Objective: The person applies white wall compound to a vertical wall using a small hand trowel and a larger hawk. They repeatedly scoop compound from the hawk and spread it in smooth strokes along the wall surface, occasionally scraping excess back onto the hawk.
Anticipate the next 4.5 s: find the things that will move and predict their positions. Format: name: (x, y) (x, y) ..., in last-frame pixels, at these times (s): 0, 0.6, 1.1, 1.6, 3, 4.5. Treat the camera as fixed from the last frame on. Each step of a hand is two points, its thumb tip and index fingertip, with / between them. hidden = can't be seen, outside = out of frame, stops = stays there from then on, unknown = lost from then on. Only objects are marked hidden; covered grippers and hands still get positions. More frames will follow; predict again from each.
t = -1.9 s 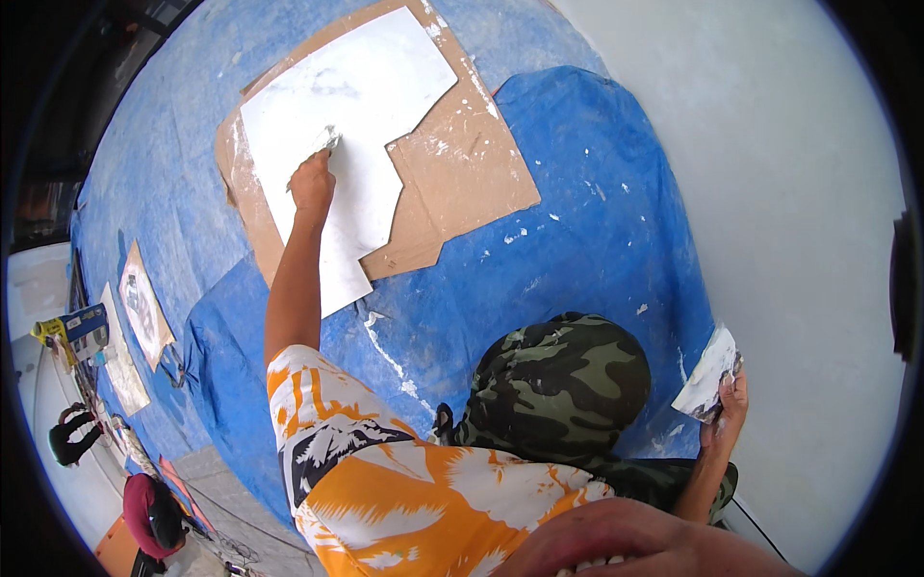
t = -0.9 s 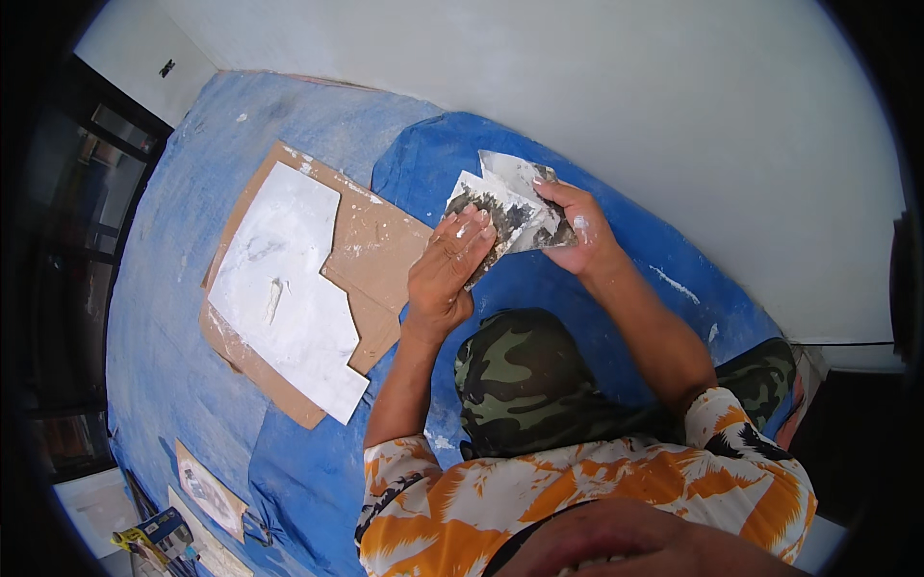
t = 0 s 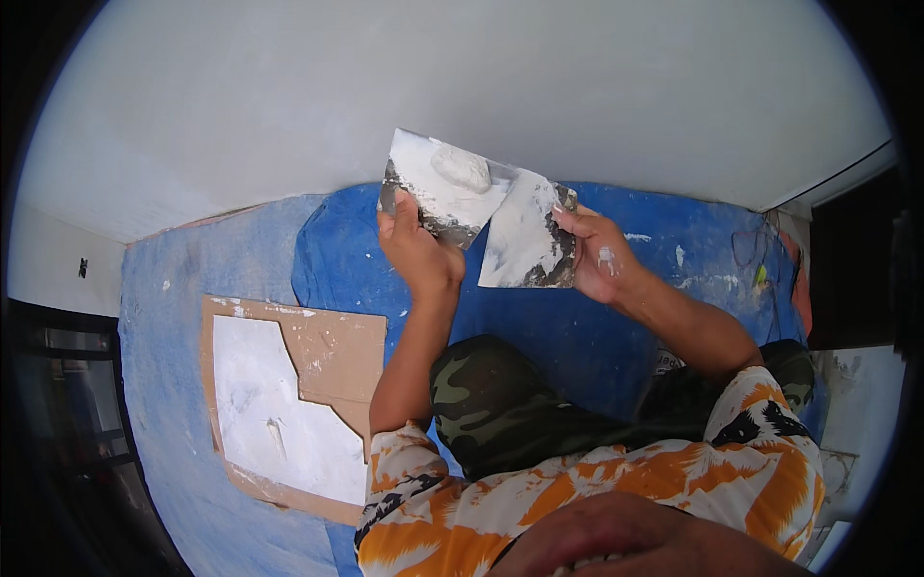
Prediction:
flat metal putty scraper: (440, 189) (420, 165) (407, 181) (390, 199) (311, 253) (322, 241)
flat metal putty scraper: (528, 234) (616, 173) (464, 253) (448, 266) hidden (704, 107)
left hand: (393, 195)/(399, 176) (403, 148)/(421, 141) (388, 165)/(403, 156) (357, 179)/(373, 166) (289, 237)/(298, 221) (302, 221)/(311, 206)
right hand: (556, 205)/(536, 202) (627, 161)/(616, 142) (479, 270)/(442, 252) (467, 280)/(442, 269) unknown

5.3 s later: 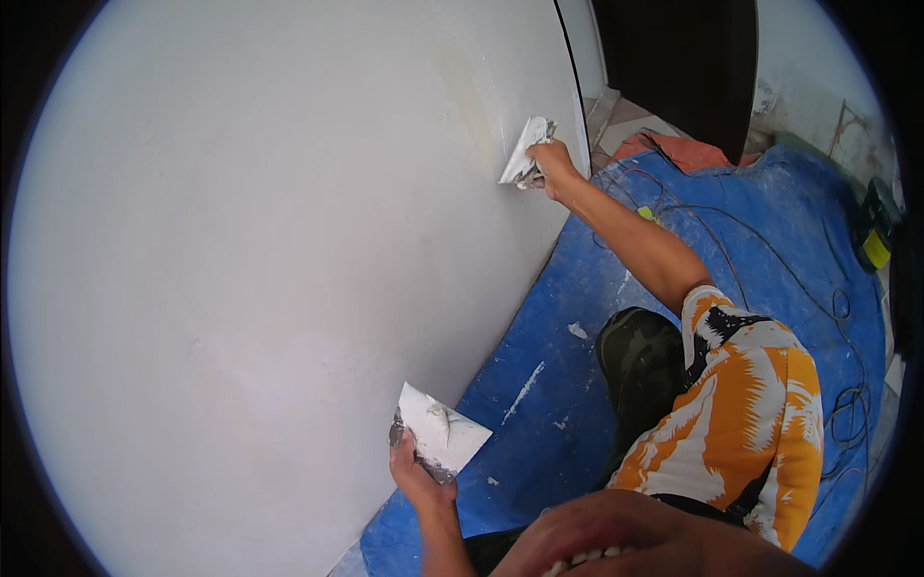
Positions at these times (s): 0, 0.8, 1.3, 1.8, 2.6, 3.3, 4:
flat metal putty scraper: (435, 431) (450, 418) (449, 416) (456, 409) (449, 414) (444, 387) (472, 378)
flat metal putty scraper: (527, 153) (510, 172) (502, 182) (507, 118) (537, 182) (442, 222) (502, 325)
left hand: (405, 434)/(408, 419) (411, 418)/(421, 399) (409, 419)/(418, 399) (417, 411)/(424, 394) (410, 416)/(417, 400) (410, 399)/(418, 378) (483, 401)/(464, 378)
right hand: (526, 151)/(521, 148) outside (510, 201)/(512, 178) (498, 106)/(499, 102) (537, 171)/(536, 169) (456, 253)/(429, 227) (497, 309)/(478, 311)

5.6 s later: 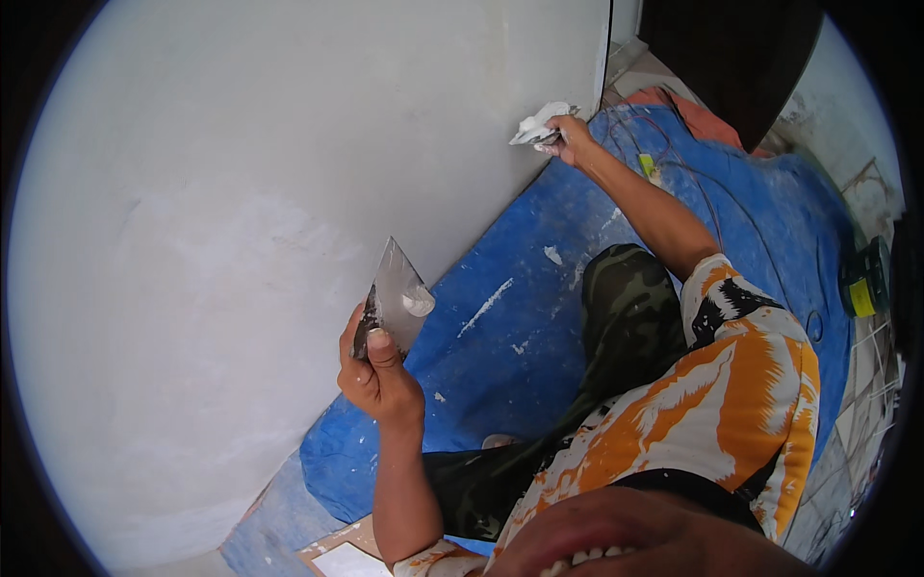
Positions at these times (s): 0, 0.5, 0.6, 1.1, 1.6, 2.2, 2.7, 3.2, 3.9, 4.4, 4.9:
flat metal putty scraper: (394, 300) (427, 299) (458, 317) (463, 333) (460, 330) (441, 297) (344, 289) (414, 260) (486, 270) (515, 291) (485, 297)
flat metal putty scraper: (541, 125) (532, 107) (530, 82) (533, 85) (536, 88) outside (471, 209) (555, 116) (528, 103) (523, 111) (518, 118)
left hand: (378, 333)/(367, 302) (401, 322)/(402, 302) (434, 328)/(433, 308) (441, 338)/(446, 322) (429, 325)/(440, 321) (390, 293)/(408, 273) (323, 319)/(323, 287) (412, 288)/(401, 264) (469, 296)/(463, 273) (497, 324)/(492, 298) (474, 297)/(467, 289)
right hand: (544, 121)/(540, 119) (533, 98)/(530, 96) (528, 68)/(526, 67) outside (533, 78)/(533, 77) outside (479, 214)/(455, 207) (564, 111)/(551, 107) (525, 92)/(522, 91) outside (523, 101)/(520, 99)

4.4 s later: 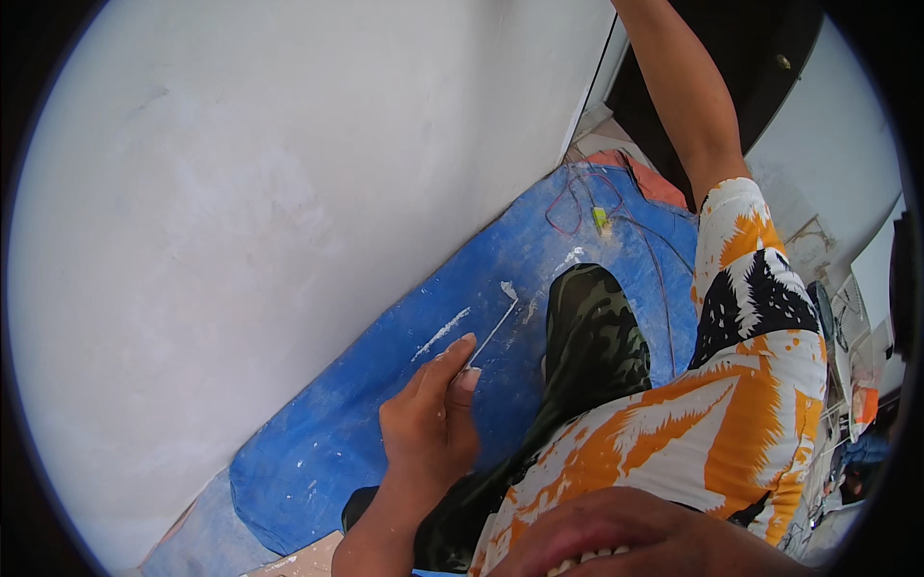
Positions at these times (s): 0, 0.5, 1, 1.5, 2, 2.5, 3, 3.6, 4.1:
flat metal putty scraper: (491, 335) (451, 337) (432, 328) (297, 317) (374, 326) (370, 323) (384, 319) (320, 312) (459, 279)
flat metal putty scraper: (493, 150) (486, 156) (460, 183) (416, 233) (510, 55) (527, 45) (500, 18) (485, 205) (494, 241)
left hand: (468, 369)/(465, 340) (441, 337)/(430, 328) (393, 317)/(394, 304) (281, 305)/(298, 285) (324, 305)/(350, 279) (320, 309)/(344, 285) (330, 305)/(357, 282) (271, 347)/(280, 294) (468, 309)/(454, 275)
right hand: outside (495, 140)/(491, 138) outside (478, 232)/(439, 216) (505, 39)/(508, 46) (530, 52)/(524, 46) outside/(495, 5) (498, 165)/(467, 169) (503, 213)/(478, 212)

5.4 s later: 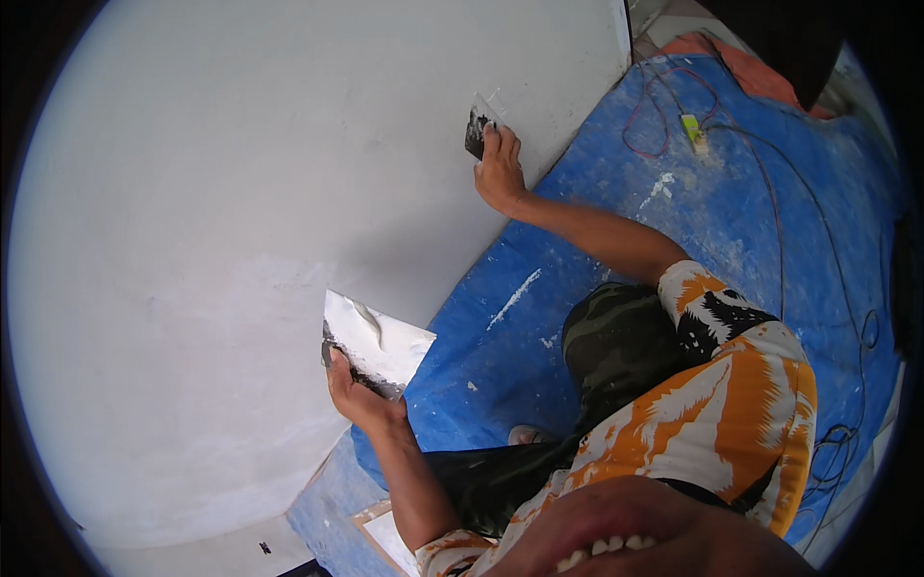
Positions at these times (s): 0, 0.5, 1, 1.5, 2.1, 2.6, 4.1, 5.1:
flat metal putty scraper: (372, 345) (387, 345) (407, 323) (325, 355) (365, 335) (396, 322) outside (435, 561)
flat metal putty scraper: (484, 128) (500, 101) (295, 79) (370, 50) (544, 120) hidden (512, 193) (437, 351)
left hand: (333, 350)/(338, 328) (340, 351)/(353, 327) (373, 324)/(387, 308) (305, 360)/(308, 343) (334, 334)/(344, 311) (355, 323)/(371, 295) outside (444, 572)/(439, 567)
right hand: (488, 160)/(494, 126) (489, 88)/(492, 88) (309, 79)/(294, 78) (420, 61)/(368, 44) (533, 102)/(536, 110) outside (503, 178)/(499, 187) (420, 337)/(422, 347)

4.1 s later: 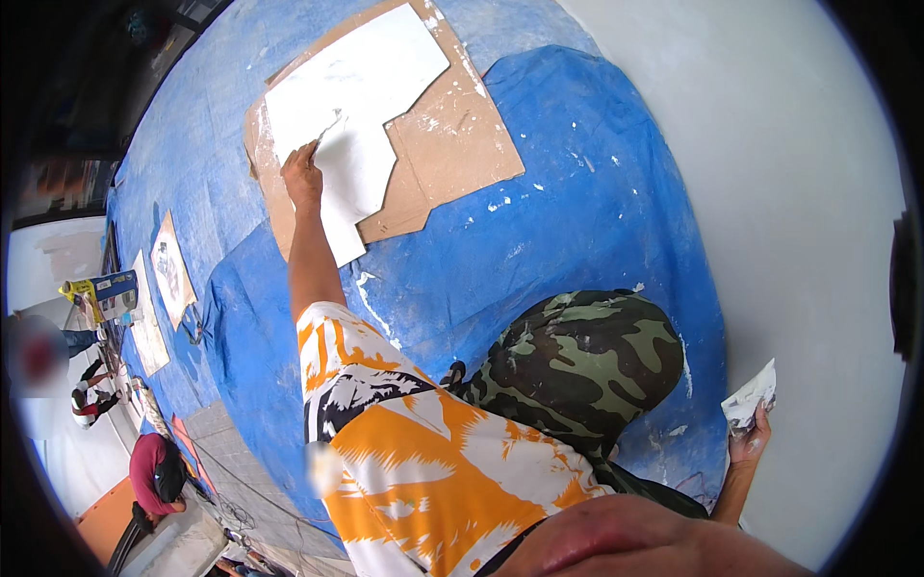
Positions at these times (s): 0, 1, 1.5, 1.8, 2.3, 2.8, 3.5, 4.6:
flat metal putty scraper: (322, 134) (369, 139) (627, 212) (459, 138) (316, 111) (347, 166) (703, 264) (318, 109)
flat metal putty scraper: (749, 398) (696, 262) (655, 192) (682, 225) (698, 316) (703, 298) (673, 276) (711, 339)
left hand: (312, 152)/(317, 142) (349, 157)/(355, 144) (596, 235)/(628, 225) (443, 163)/(446, 147) (316, 115)/(315, 116) (338, 168)/(338, 160) (665, 291)/(693, 273) (314, 117)/(310, 120)
right hand: (763, 406)/(759, 389) (722, 261)/(704, 242) (659, 194)/(640, 177) (698, 222)/(684, 201) (708, 315)/(703, 298) (715, 302)/(710, 282) (692, 243)/(677, 220) (724, 336)/(717, 321)

